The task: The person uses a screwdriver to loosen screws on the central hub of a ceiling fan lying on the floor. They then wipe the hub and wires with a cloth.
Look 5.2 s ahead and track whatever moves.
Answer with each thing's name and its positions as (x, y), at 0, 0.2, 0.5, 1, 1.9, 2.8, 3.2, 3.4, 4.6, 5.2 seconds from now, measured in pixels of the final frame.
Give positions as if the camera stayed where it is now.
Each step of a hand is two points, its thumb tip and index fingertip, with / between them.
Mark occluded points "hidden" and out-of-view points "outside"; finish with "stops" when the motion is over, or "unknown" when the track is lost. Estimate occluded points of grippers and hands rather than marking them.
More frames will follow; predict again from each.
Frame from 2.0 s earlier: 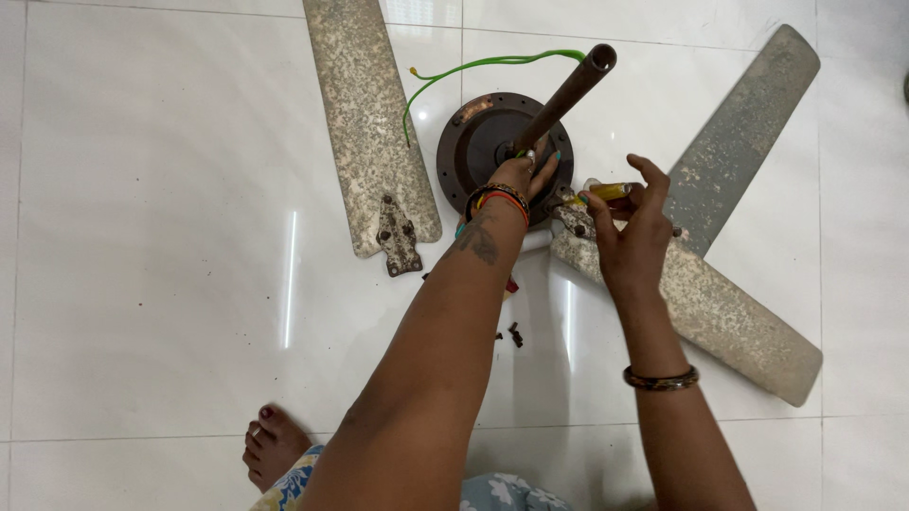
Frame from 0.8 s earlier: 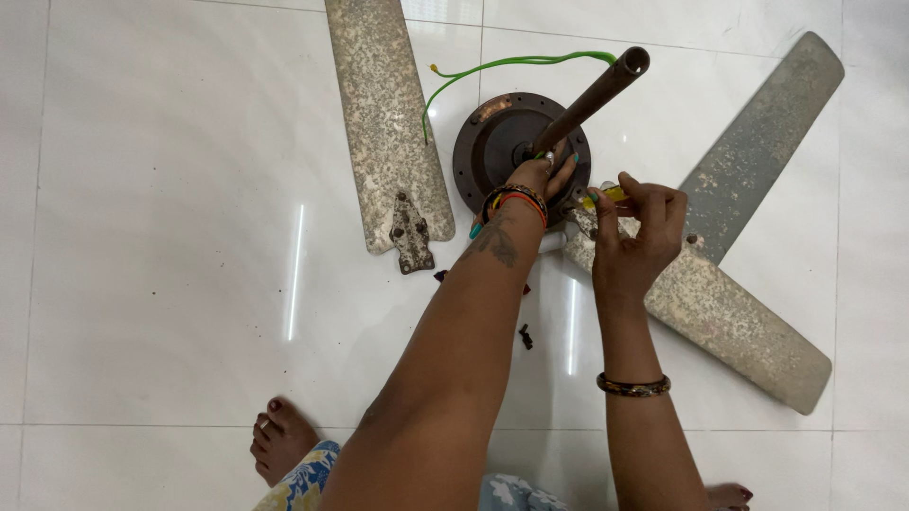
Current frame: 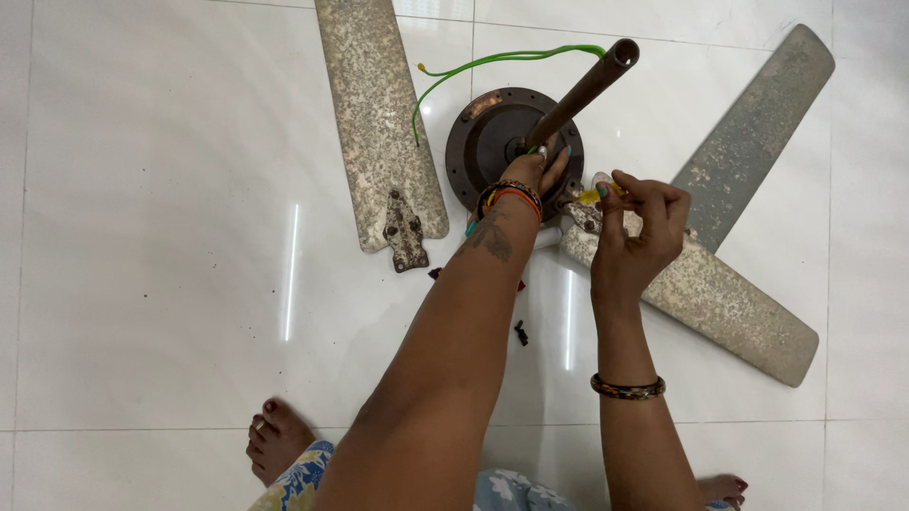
left hand: (523, 180)/(547, 184) (522, 173)/(554, 179) (527, 174)/(551, 177) (533, 172)/(550, 163) (528, 175)/(551, 178) (527, 182)/(544, 179) (524, 184)/(548, 186) (532, 172)/(553, 172) (515, 184)/(547, 184) (524, 183)/(547, 183)
right hand: (607, 184)/(614, 177) (610, 186)/(612, 174) (612, 187)/(622, 173) (611, 186)/(611, 168) (619, 193)/(640, 174) (614, 193)/(622, 186) (619, 195)/(624, 181) (618, 196)/(624, 182) (626, 199)/(622, 187) (627, 195)/(626, 179)

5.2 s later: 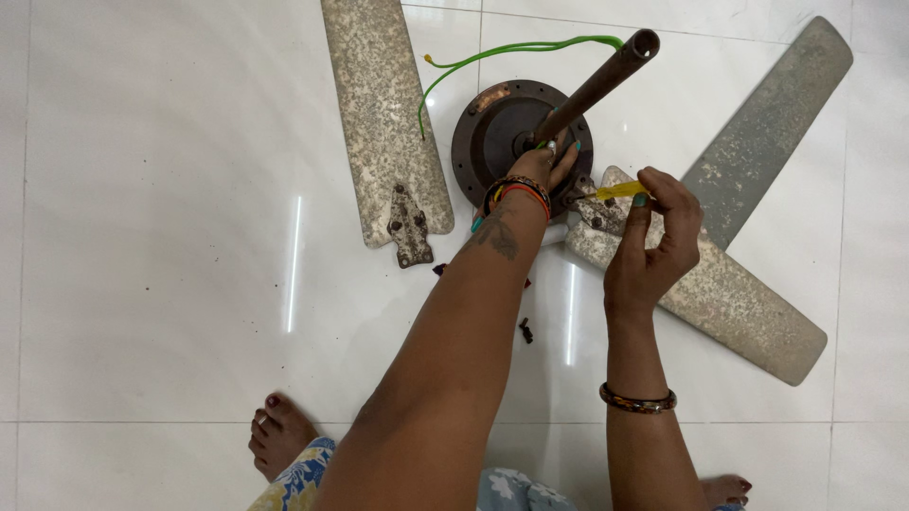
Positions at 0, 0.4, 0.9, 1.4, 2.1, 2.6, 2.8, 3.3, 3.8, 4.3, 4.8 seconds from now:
yellow screwdriver: (608, 192) (606, 193) (603, 196) (598, 197) (596, 195) (614, 270) (605, 228) hidden hidden hidden hidden
left hand: (532, 178)/(556, 178) (533, 180)/(556, 179) (534, 180)/(554, 179) (532, 175)/(562, 175) (531, 166)/(564, 173) (533, 157)/(573, 164) (534, 168)/(559, 173) (535, 161)/(562, 170) (538, 166)/(563, 168) (534, 162)/(577, 164) (531, 157)/(580, 156)
right hand: (641, 193)/(641, 177) (635, 194)/(652, 177) (636, 191)/(649, 189) (623, 192)/(630, 188) (617, 197)/(627, 184) (640, 224)/(630, 208) (577, 208)/(586, 212) (566, 206)/(578, 200) stops

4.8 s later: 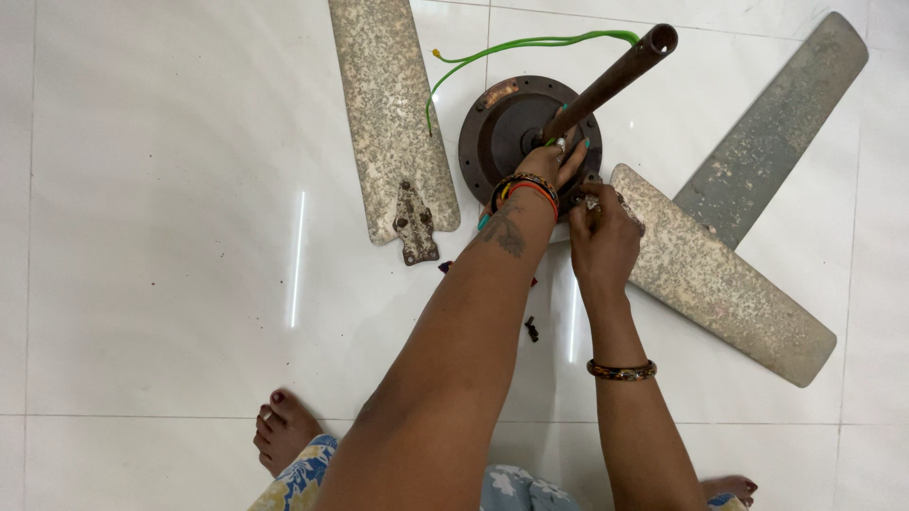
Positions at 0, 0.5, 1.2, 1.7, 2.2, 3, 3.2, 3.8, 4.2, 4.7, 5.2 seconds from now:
yellow screwdriver: hidden hidden (594, 302) (628, 323) (692, 353) (637, 304) (612, 281) (599, 311) stops
speckled beige fan blade: (709, 285) (709, 285) (709, 285) (740, 280) (795, 245) stops
pink and cream cloth: (530, 281) (530, 281) (530, 281) (530, 281) (530, 281) (530, 281) (530, 281) (563, 240) (592, 203) (594, 145) (591, 183)
left hand: (537, 154)/(586, 154) (546, 148)/(578, 155) (540, 152)/(546, 146) (538, 159)/(569, 166) (544, 164)/(568, 162) (540, 164)/(568, 165) (536, 165)/(568, 166) (540, 168)/(569, 165) (536, 172)/(557, 172) (549, 185)/(556, 167) (545, 170)/(574, 173)
right hand: (577, 205)/(583, 193) (537, 314)/(553, 310) (554, 273)/(553, 276) (644, 264)/(646, 268) (722, 299)/(733, 298) (603, 251)/(602, 253) (591, 265)/(605, 250) (472, 322)/(463, 305) (608, 227)/(608, 195) (579, 179)/(596, 135) (551, 219)/(579, 175)

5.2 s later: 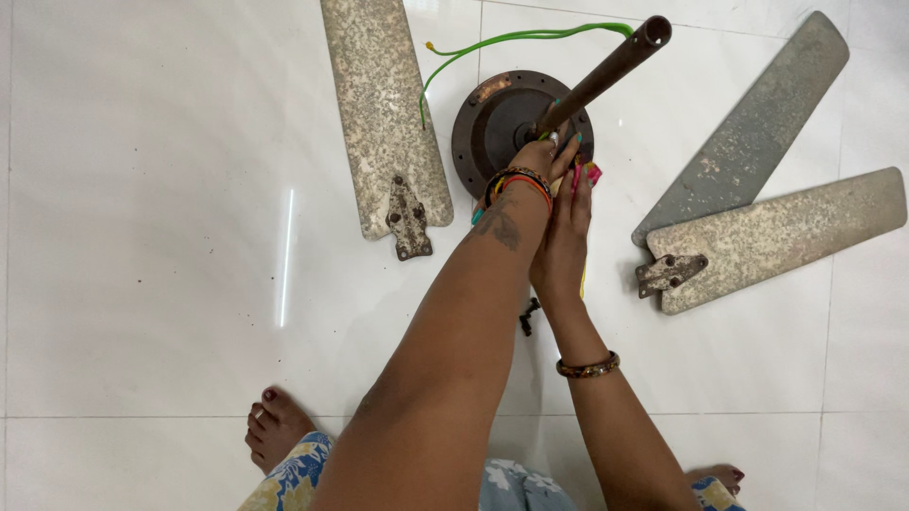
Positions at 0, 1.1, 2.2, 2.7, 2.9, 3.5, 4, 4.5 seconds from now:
pink and cream cloth: (584, 175) (578, 183) (586, 145) (597, 140) (600, 135) (590, 110) (566, 89) (588, 171)
left hand: (538, 164)/(566, 166) (537, 153)/(565, 152) (538, 211)/(493, 115) (556, 212)/(510, 115) (547, 217)/(512, 117) (542, 219)/(515, 118) (542, 221)/(520, 121) (537, 231)/(514, 141)
right hand: (545, 211)/(572, 166) (537, 226)/(558, 182) (558, 175)/(566, 128) (564, 188)/(562, 141) (569, 160)/(564, 124) (571, 155)/(558, 123) (557, 128)/(541, 100) (556, 218)/(562, 181)

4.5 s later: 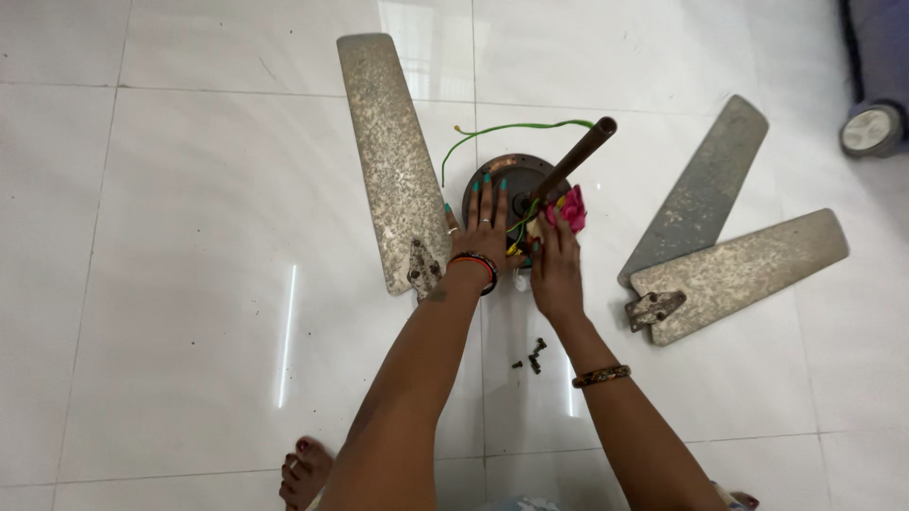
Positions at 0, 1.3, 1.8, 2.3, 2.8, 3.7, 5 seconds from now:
pink and cream cloth: (565, 210) (466, 130) (519, 94) (533, 139) (584, 104) outside (498, 153)
brown fan motor hub with downrod: (517, 209) (513, 263) (524, 259) (563, 253) (579, 258) (558, 237) (571, 229)
green wires: (504, 126) (499, 156) (533, 132) (511, 91) (576, 42) (523, 57) (559, 112)
left hand: (525, 264)/(500, 187) (448, 150)/(475, 104) (498, 107)/(525, 86) (524, 144)/(535, 137) (585, 71)/(585, 92) outside (493, 184)/(494, 148)
right hand: (540, 251)/(543, 219) (541, 201)/(533, 160) (559, 160)/(572, 153) (596, 157)/(595, 107) (608, 141)/(618, 115) (606, 142)/(616, 126) (602, 147)/(624, 120)

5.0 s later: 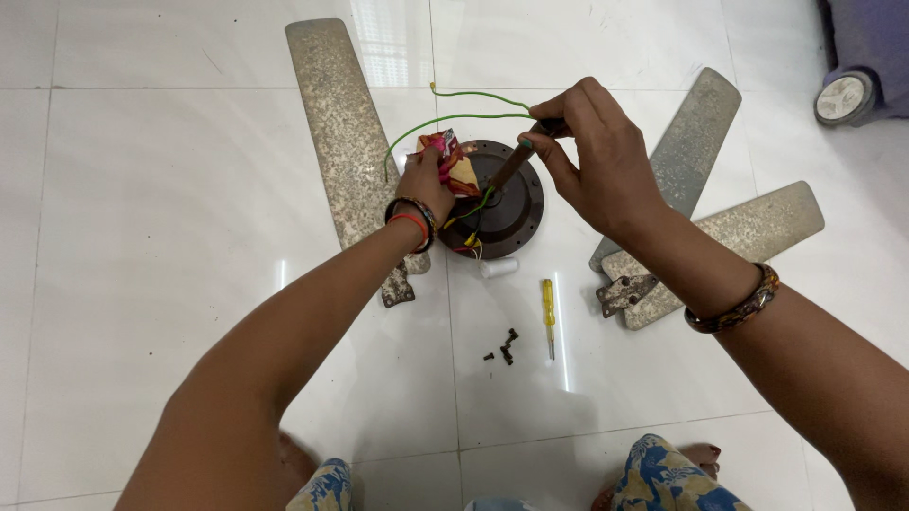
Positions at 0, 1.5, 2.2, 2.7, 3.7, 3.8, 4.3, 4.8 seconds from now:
pink and cream cloth: (449, 162) (519, 181) (435, 140) (460, 178) (523, 207) (525, 193) (493, 231) (455, 188)
green wires: (457, 111) (457, 111) (457, 111) (457, 111) (446, 122) (443, 132) (439, 148) (451, 122)
left hand: (448, 191)/(445, 158) (504, 163)/(525, 130) (411, 133)/(441, 112) (445, 216)/(472, 179) (500, 252)/(519, 221) (510, 250)/(523, 209) (466, 281)/(483, 236) (442, 210)/(459, 173)
right hand: (525, 138)/(540, 112) (522, 138)/(535, 119) (520, 139)/(533, 118) (520, 142)/(531, 120) (531, 135)/(527, 118) (547, 138)/(526, 119) (525, 137)/(528, 126) (527, 138)/(523, 123)

